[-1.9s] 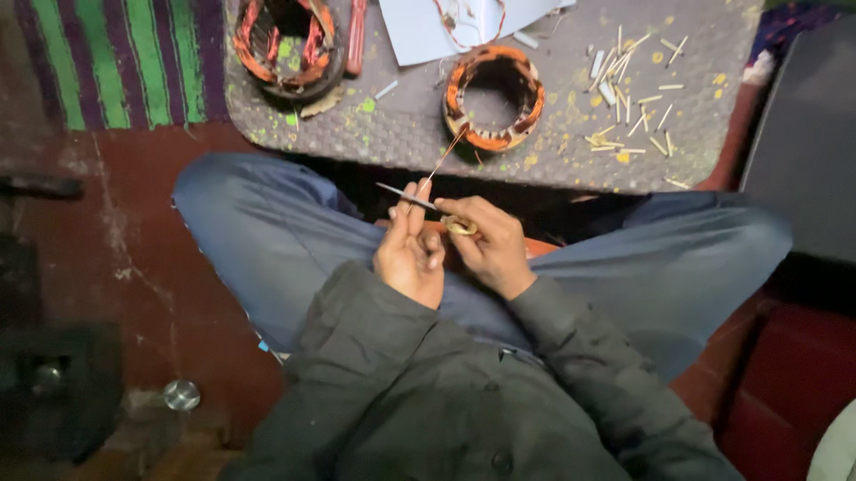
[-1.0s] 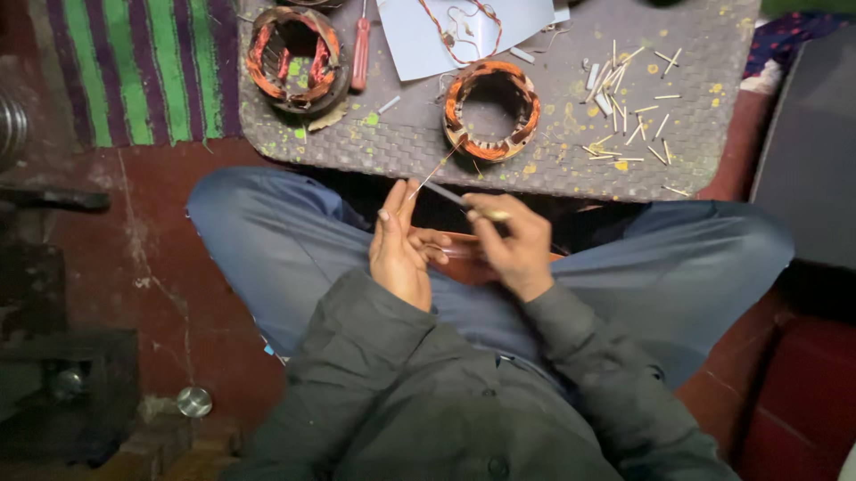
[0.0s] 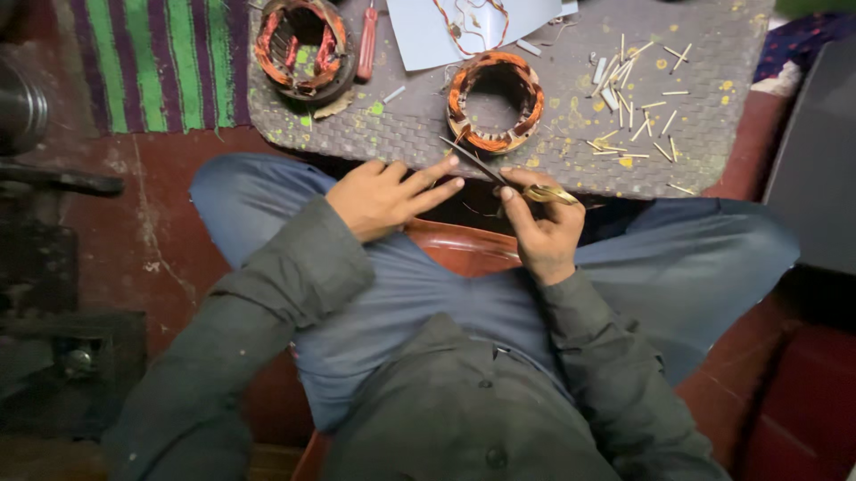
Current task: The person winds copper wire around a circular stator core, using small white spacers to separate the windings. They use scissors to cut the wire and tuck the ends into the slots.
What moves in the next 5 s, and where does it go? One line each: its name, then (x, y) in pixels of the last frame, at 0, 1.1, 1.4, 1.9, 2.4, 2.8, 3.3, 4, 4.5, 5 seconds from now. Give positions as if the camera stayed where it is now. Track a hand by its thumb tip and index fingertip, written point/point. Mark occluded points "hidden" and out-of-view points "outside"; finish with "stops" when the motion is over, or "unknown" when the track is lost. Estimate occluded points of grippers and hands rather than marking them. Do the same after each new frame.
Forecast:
brass-handled scissors: (512, 186) (441, 202) (439, 204) (433, 214) (435, 212) (468, 214) (510, 198) (485, 190) (461, 193) (466, 184)
thin copper lead wire: (453, 151) (439, 159) (436, 157) (432, 160) (432, 161) (432, 165) (431, 176) (444, 164) stops
left hand: (410, 201)/(456, 176) (404, 198)/(424, 177) (402, 199)/(419, 177) (397, 197)/(416, 176) (398, 201)/(416, 179) (388, 203)/(409, 179) (357, 195)/(360, 161) (413, 173)/(446, 166) (413, 193)/(445, 174) (412, 195)/(442, 178)
right hand: (509, 193)/(509, 174) (452, 214)/(444, 192) (454, 209)/(447, 189) (453, 210)/(444, 193) (454, 212)/(447, 194) (471, 220)/(463, 201) (509, 206)/(507, 185) (484, 195)/(484, 178) (462, 206)/(454, 184) (467, 201)/(461, 181)

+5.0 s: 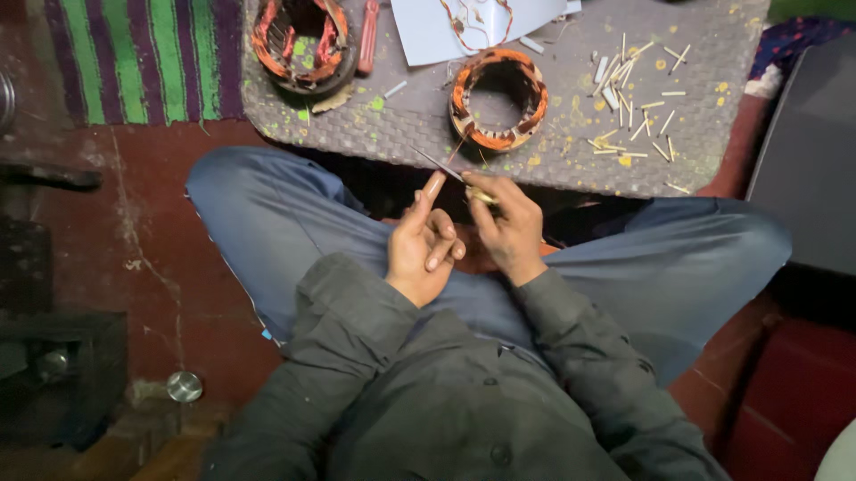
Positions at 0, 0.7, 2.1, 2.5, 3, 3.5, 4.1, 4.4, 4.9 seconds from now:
brass-handled scissors: (468, 184) (459, 196) (451, 209) (494, 188) (484, 189) (456, 202) (629, 210) (726, 125) (648, 90)
left hand: (411, 194)/(441, 177) (413, 198)/(441, 179) (409, 202)/(439, 183) (450, 213)/(423, 165) (419, 183)/(445, 168) (416, 195)/(438, 175) (409, 200)/(434, 180) (402, 241)/(424, 224) (427, 102)/(445, 74)
right hand: (469, 202)/(464, 181) (465, 206)/(459, 181) (462, 220)/(453, 198) (491, 195)/(490, 178) (482, 195)/(481, 176) (468, 212)/(460, 187) (600, 200)/(611, 172) (713, 122)/(717, 109) (633, 79)/(649, 60)

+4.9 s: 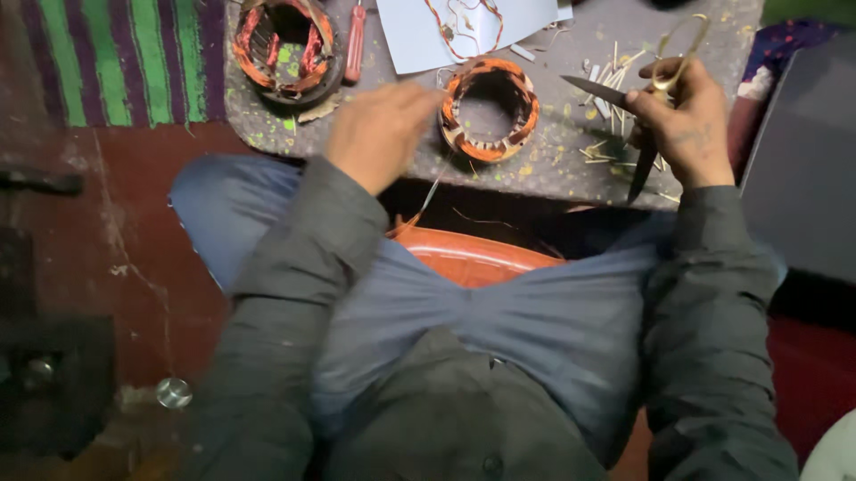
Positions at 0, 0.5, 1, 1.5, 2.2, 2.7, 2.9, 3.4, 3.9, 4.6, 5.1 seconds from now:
brass-handled scissors: (647, 107) (606, 102) (617, 108) (607, 109) (596, 112) stops
thin copper lead wire: (436, 180) (436, 180) hidden hidden hidden hidden hidden (498, 155) (505, 179) (507, 179) (496, 174)
left hand: (422, 119)/(440, 92) (435, 149)/(448, 134) (463, 157)/(469, 146) (478, 144)/(484, 130) (475, 142)/(478, 133) (473, 146)/(478, 137) (473, 146)/(480, 138) (485, 153)/(491, 140) (490, 166)/(500, 149) (491, 172)/(500, 159) (494, 169)/(503, 150)
right hand: (632, 94)/(647, 74) (603, 84)/(617, 78) (619, 97)/(642, 70) (614, 99)/(629, 78) (451, 226)/(457, 226) (497, 245)/(507, 223) (494, 180)/(487, 154) (506, 172)/(516, 152) (515, 190)/(521, 179) (505, 181)/(517, 166) (499, 181)/(506, 172)

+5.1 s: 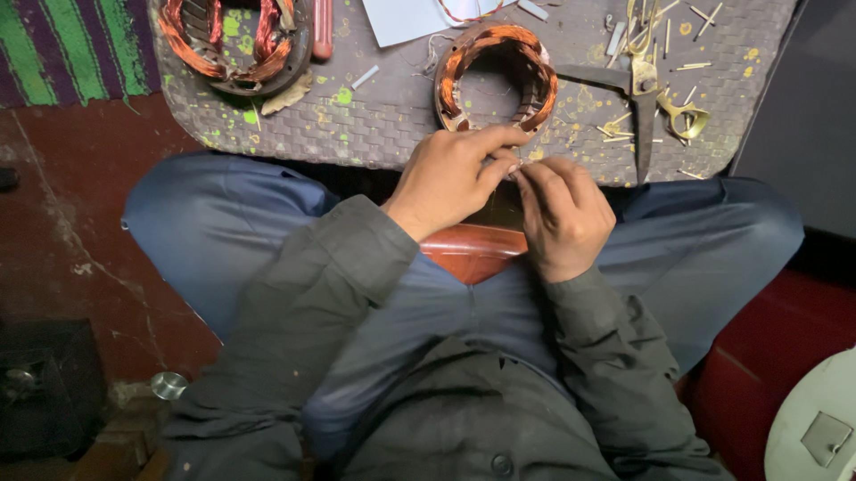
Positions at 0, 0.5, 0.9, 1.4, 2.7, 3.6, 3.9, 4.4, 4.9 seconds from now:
thin copper lead wire: (516, 164) (517, 166) (517, 184) (519, 178) (519, 185) (528, 178) (525, 174) stops
left hand: (515, 160)/(524, 135) (514, 162)/(524, 133) (515, 162)/(526, 132) (517, 162)/(526, 134) (509, 166)/(527, 134) (508, 165)/(526, 135) (512, 177)/(529, 138) (515, 167)/(531, 136) (511, 166)/(533, 134)
right hand: (519, 172)/(530, 165) (523, 170)/(524, 172) (556, 171)/(570, 151) (521, 175)/(534, 162) (525, 178)/(530, 172) (534, 189)/(543, 186) (534, 182)/(547, 167) (524, 182)/(539, 170) (534, 230)/(525, 213)

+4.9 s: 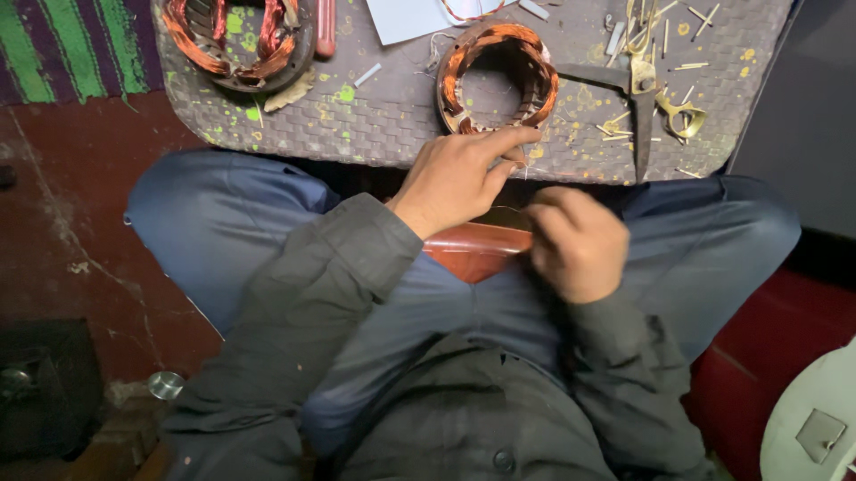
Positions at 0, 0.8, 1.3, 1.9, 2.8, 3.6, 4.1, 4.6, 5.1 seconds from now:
left hand: (513, 163)/(535, 131) (499, 174)/(539, 130) (497, 173)/(541, 129) (499, 173)/(542, 125) (491, 174)/(545, 128) stops
right hand: (536, 226)/(527, 209) (542, 167)/(533, 172) (535, 171)/(539, 168) (525, 166)/(534, 165) (537, 180)/(531, 189) (554, 168)/(544, 169) (537, 170)/(538, 167) (533, 167)/(536, 153) (555, 160)/(546, 170)

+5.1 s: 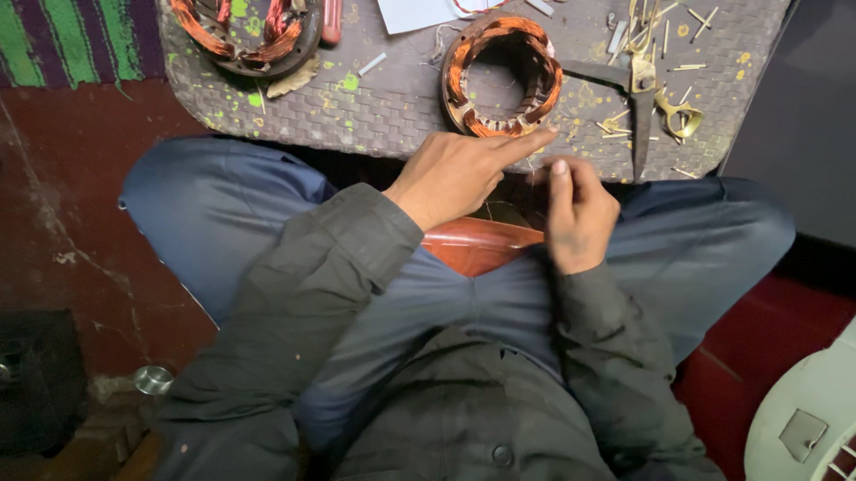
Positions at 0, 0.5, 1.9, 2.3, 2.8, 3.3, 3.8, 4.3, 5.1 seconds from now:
thin copper lead wire: (534, 164) (530, 158) (533, 155) (529, 157) (529, 157) (528, 159) (538, 152) (543, 144) (546, 140)
left hand: (494, 168)/(549, 127) (493, 171)/(548, 126) (499, 175)/(549, 128) (510, 165)/(544, 121) (513, 169)/(549, 113) (514, 172)/(551, 117) (518, 144)/(541, 99) (536, 140)/(539, 134) (534, 135)/(532, 133)
right hand: (558, 159)/(548, 169) (537, 161)/(533, 166) (545, 148)/(533, 164) (574, 156)/(547, 169) (539, 162)/(542, 161) (537, 164)/(545, 162) (552, 155)/(545, 161) (560, 150)/(545, 158) (565, 138)/(557, 141)

